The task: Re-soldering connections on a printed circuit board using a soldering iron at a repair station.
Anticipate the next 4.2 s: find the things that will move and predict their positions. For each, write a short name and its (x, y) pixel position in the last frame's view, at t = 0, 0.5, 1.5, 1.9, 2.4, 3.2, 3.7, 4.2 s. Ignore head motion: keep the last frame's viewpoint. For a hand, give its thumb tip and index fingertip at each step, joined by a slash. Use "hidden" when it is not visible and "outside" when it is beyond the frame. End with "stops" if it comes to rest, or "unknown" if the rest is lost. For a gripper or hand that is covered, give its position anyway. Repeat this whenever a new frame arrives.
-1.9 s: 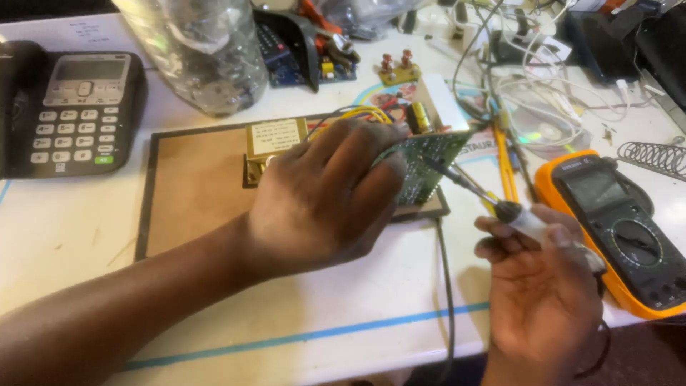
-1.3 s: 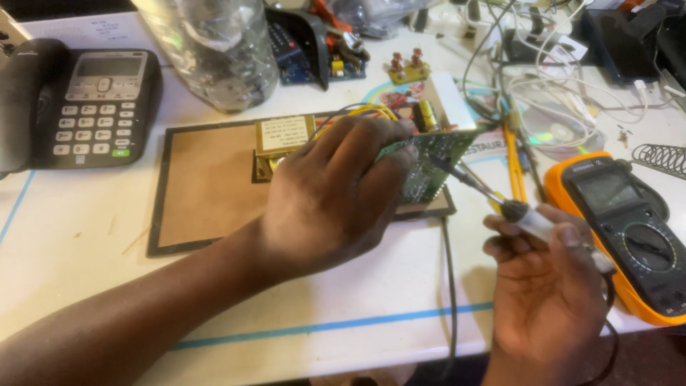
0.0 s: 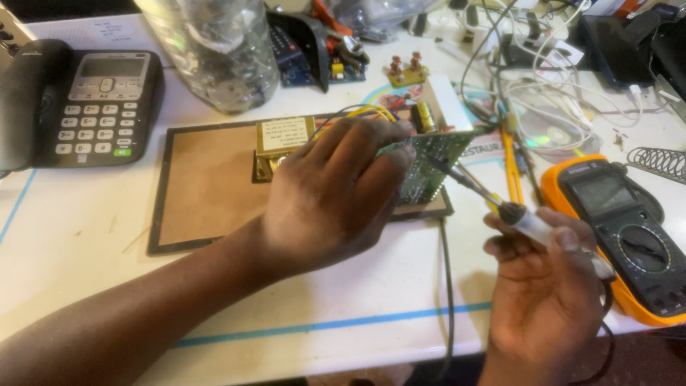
left hand: (387, 152)/(392, 168) (388, 153)/(396, 165) (388, 151)/(393, 163) (393, 150)/(396, 162) (391, 145)/(403, 152) (382, 140)/(399, 154) (404, 128)/(388, 162) (402, 131)/(399, 146)
right hand: (559, 236)/(544, 216) (557, 239)/(545, 218) (549, 241)/(538, 217) (562, 241)/(545, 219) (563, 240)/(541, 211) (566, 248)/(551, 218) (562, 241)/(542, 210) (563, 241)/(542, 210)

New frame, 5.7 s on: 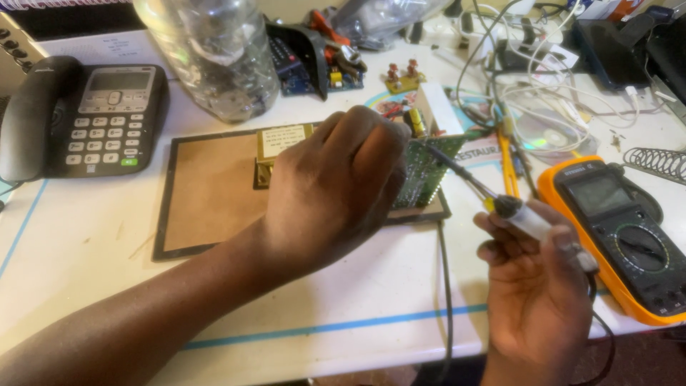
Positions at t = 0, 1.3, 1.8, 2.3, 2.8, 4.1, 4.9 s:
left hand: (386, 138)/(378, 162) (390, 124)/(382, 162) (379, 141)/(385, 161) (384, 148)/(388, 160) (384, 148)/(391, 156) stops
right hand: (556, 234)/(531, 205) (544, 243)/(539, 214) (567, 247)/(550, 217) (549, 241)/(533, 211) (553, 243)/(539, 213) stops

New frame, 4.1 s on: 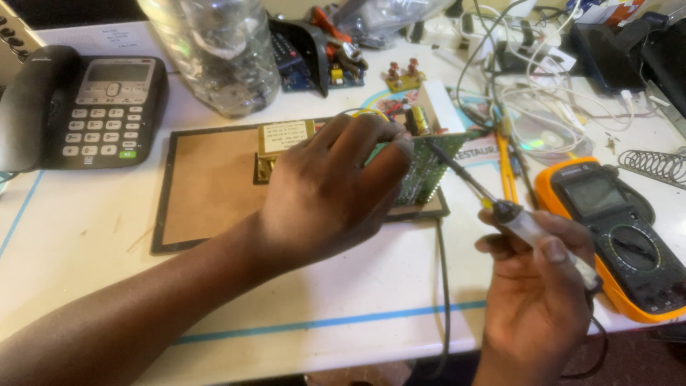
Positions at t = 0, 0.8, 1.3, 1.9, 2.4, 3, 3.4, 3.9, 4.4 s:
white-handled soldering iron: (516, 219) (515, 218) (516, 218) (516, 218) (527, 227) (533, 230) (545, 230) (556, 230) (549, 232)
green circuit board mounted on wooden panel: (415, 172) (415, 172) (415, 172) (415, 172) (415, 172) (415, 172) (415, 172) (415, 172) (398, 177)
left hand: (387, 146)/(398, 152) (387, 144)/(397, 152) (390, 144)/(398, 152) (389, 147)/(397, 153) (391, 147)/(396, 156) (347, 266)/(338, 281) (262, 256)/(266, 246) (343, 191)/(320, 127) (349, 161)/(357, 158)
right hand: (546, 245)/(538, 219) (547, 243)/(536, 216) (551, 244)/(541, 217) (550, 243)/(541, 216) (568, 246)/(544, 226) (575, 244)/(556, 231) (586, 245)/(561, 228) (596, 245)/(568, 227) (587, 246)/(560, 229)

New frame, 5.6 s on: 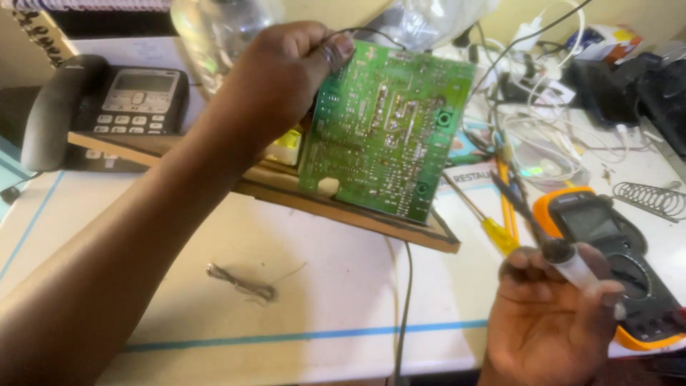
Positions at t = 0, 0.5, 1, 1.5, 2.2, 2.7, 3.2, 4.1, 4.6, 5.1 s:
white-handled soldering iron: (564, 257) (606, 172) (553, 195) (544, 195) (534, 203) (525, 207) (533, 200) (534, 201) (571, 175) (596, 139)
green circuit board mounted on wooden panel: (384, 129) (395, 129) (395, 120) stops
left hand: (349, 44)/(338, 80) (353, 71)/(334, 103) (357, 63)/(319, 93) (356, 62)/(320, 94) (356, 62)/(320, 94) (359, 65)/(322, 95) (359, 69)/(323, 98) (360, 69)/(322, 97) (360, 73)/(331, 103) (358, 71)/(327, 103)
right hand: (612, 290)/(581, 251) (671, 197)/(665, 182) (595, 212)/(586, 202) (581, 212)/(577, 202) (565, 224)/(572, 212) (553, 229)/(565, 225) (563, 217)/(569, 207) (569, 217)/(572, 207) (618, 185)/(620, 170) (646, 131)/(645, 120)

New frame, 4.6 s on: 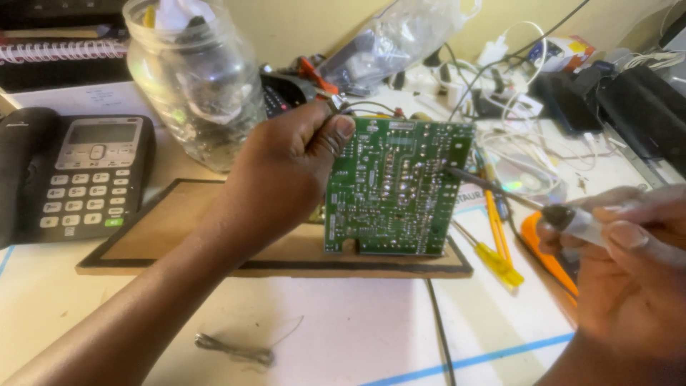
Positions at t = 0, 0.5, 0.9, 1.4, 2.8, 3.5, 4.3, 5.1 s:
white-handled soldering iron: (570, 220) (588, 180) (588, 188) (605, 194) (581, 212) (586, 197) (583, 193) (601, 186)
right hand: (620, 233)/(618, 216) (639, 175)/(632, 159) (639, 187)/(641, 170) (661, 198)/(649, 177) (643, 222)/(638, 212) (637, 202)/(632, 192) (631, 195)/(629, 183) (653, 184)/(642, 184)

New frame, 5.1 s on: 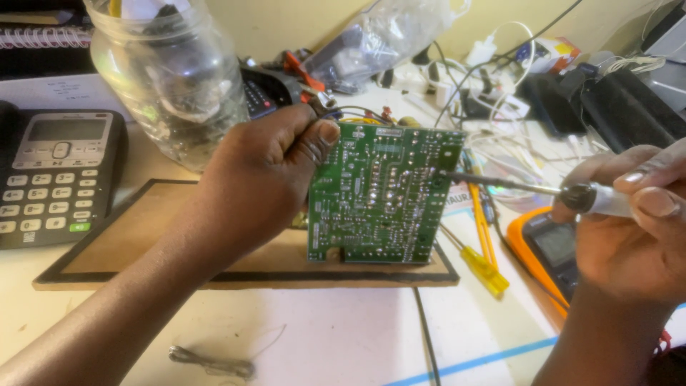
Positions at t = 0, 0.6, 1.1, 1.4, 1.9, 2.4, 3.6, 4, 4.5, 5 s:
white-handled soldering iron: (591, 198) (615, 175) (632, 180) (627, 285) (558, 298) (542, 279) (535, 265) (532, 265) (527, 255) (527, 252)
green circuit board mounted on wooden panel: (382, 193) (385, 198) (419, 270) (459, 276) stops
small bundle of solder wire: (211, 361) (211, 361) (211, 361) (229, 358) (369, 369) hidden hidden hidden hidden hidden
left hand: (329, 131)/(297, 172) (334, 137)/(299, 171) (341, 243)/(338, 248) outside/(239, 357) (387, 367)/outside (468, 252)/(439, 271) (443, 253)/(434, 257) (445, 253)/(438, 255) (447, 254)/(444, 253) (453, 256)/(446, 252)
right hand: (642, 197)/(631, 197) (651, 167)/(648, 172) (679, 168)/(658, 170) (682, 291)/(681, 279) (599, 306)/(593, 293) (584, 282)/(577, 281) (586, 259)/(551, 261) (586, 259)/(547, 260) (554, 263)/(539, 241) (562, 258)/(531, 239)

